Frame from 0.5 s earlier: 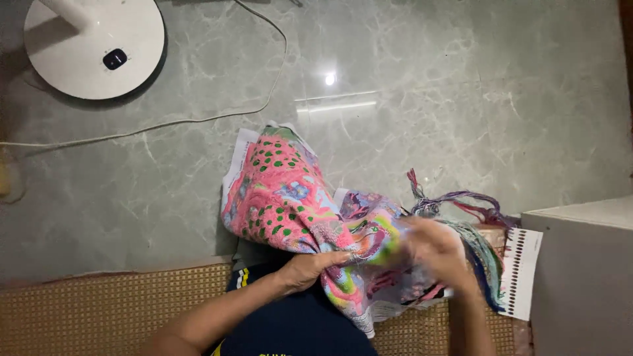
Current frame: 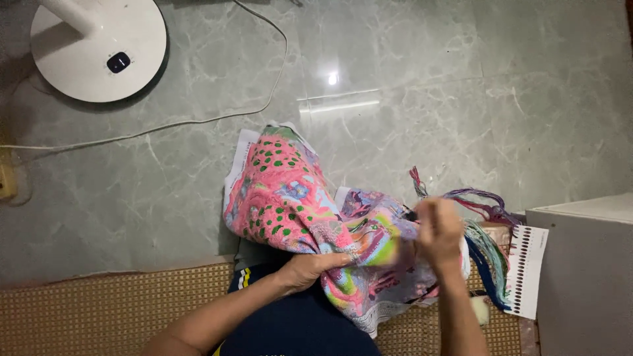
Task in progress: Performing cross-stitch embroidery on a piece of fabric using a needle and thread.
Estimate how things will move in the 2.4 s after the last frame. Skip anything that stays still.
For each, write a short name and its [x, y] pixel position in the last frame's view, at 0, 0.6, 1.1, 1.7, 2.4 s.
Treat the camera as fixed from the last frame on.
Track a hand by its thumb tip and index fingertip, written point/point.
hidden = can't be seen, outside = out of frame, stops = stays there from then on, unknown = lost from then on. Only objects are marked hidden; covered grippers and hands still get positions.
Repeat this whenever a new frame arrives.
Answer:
needle with light thread: hidden [519, 231] [373, 264] [361, 254] [359, 253]
right hand: [424, 209]/[422, 210] [559, 228]/[556, 234] [380, 268]/[376, 260] [365, 268]/[365, 251] [361, 268]/[361, 251]

